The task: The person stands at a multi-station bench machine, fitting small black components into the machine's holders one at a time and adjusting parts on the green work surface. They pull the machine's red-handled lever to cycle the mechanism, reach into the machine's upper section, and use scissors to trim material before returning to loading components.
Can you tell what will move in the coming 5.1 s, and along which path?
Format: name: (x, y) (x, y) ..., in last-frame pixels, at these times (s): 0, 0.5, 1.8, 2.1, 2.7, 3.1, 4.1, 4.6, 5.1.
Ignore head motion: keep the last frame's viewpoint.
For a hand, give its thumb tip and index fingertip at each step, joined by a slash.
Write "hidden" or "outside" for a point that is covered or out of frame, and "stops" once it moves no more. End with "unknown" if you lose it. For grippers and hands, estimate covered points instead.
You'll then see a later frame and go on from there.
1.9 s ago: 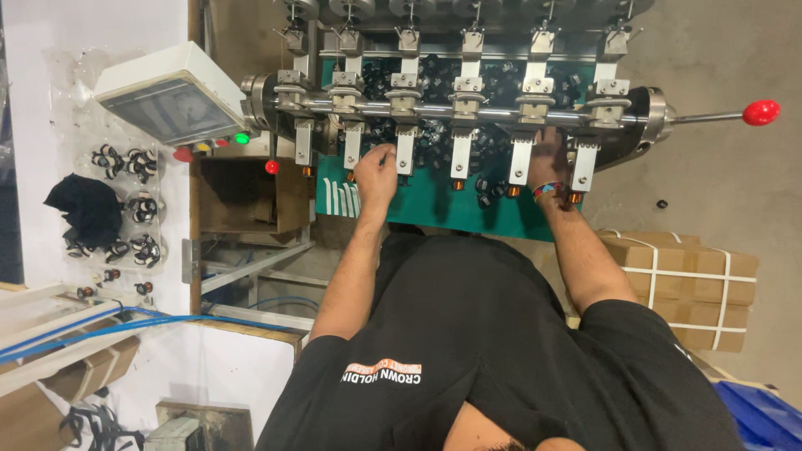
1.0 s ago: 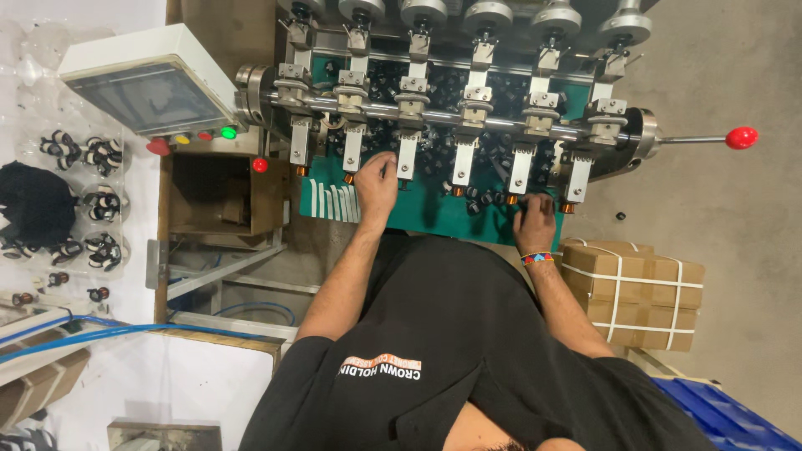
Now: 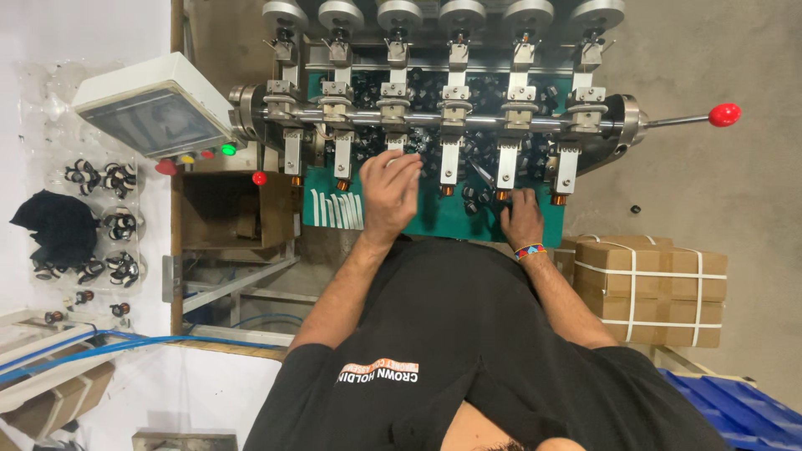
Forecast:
black-handled scissors: (493, 185) (489, 190) (492, 230) (507, 242) (457, 153) (440, 128) (447, 233) (396, 246) (399, 264)
left hand: (414, 176)/(417, 166) outside (386, 159)/(390, 152) (386, 149)/(390, 142) (384, 149)/(384, 146) (391, 153)/(391, 151) outside outside (144, 49)/(134, 35)
right hand: (506, 207)/(511, 194) (505, 215)/(507, 203) (507, 246)/(505, 226) (514, 254)/(510, 234) (465, 181)/(474, 153) (452, 147)/(463, 118) (452, 237)/(441, 228) (405, 253)/(401, 241) (406, 279)/(411, 261)

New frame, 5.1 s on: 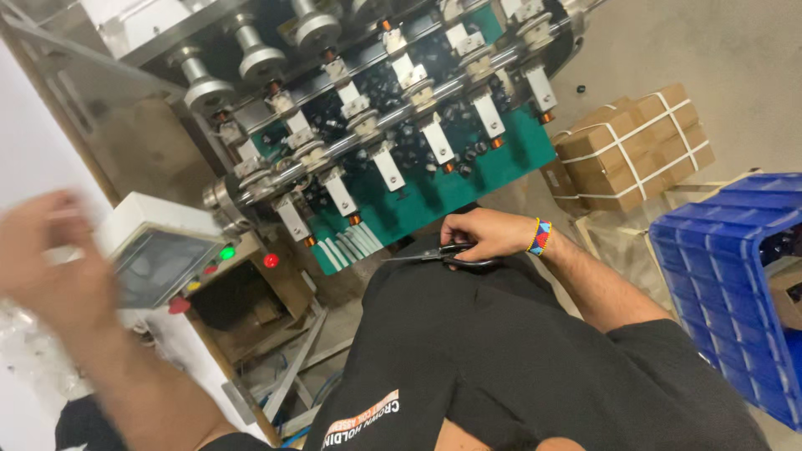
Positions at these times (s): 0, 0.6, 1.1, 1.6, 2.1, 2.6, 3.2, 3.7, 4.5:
black-handled scissors: (441, 253) outside outside outside outside (535, 7) (575, 45) (515, 35) (534, 75)
left hand: (109, 203)/(91, 196) outside/(481, 0) (504, 2)/(491, 16) outside outside (431, 5)/(424, 19) (463, 25)/(458, 23) (404, 20)/(401, 26) (415, 42)/(409, 48)
right hand: (457, 262)/(450, 244) outside outside outside outside (568, 14)/outside (603, 50)/(579, 27) (543, 47)/(517, 11) (555, 79)/(526, 56)

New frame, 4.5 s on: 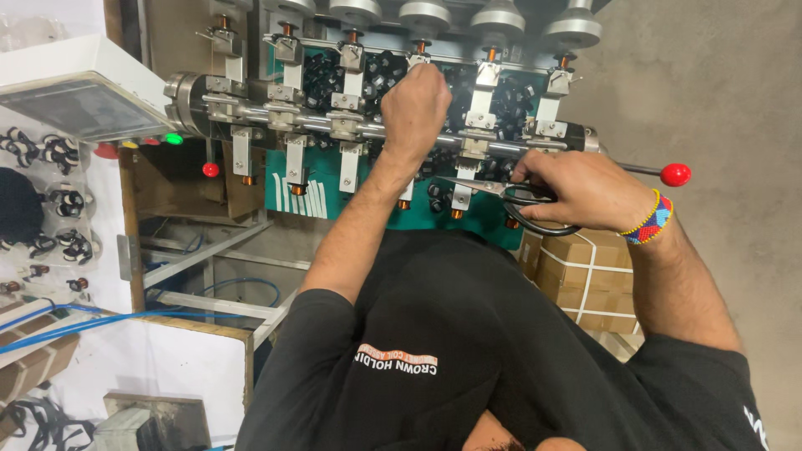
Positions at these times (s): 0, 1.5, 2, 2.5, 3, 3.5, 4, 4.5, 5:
black-handled scissors: (511, 193) (348, 105) (344, 150) (306, 139) (265, 121) (404, 258) (481, 117) hidden hidden
left hand: (447, 82)/(438, 83) (260, 40)/(256, 54) (289, 59)/(284, 53) (246, 51)/(255, 52) (203, 33)/(200, 34) (262, 59)/(260, 60) (260, 61)/(254, 55) (410, 228)/(405, 209) (421, 196)/(421, 176)
right hand: (523, 211)/(518, 172) (362, 133)/(365, 84) (360, 173)/(353, 133) (324, 174)/(320, 118) (278, 144)/(279, 107) (403, 273)/(407, 260) (485, 148)/(490, 142) (467, 207)/(463, 188) (427, 212)/(427, 190)

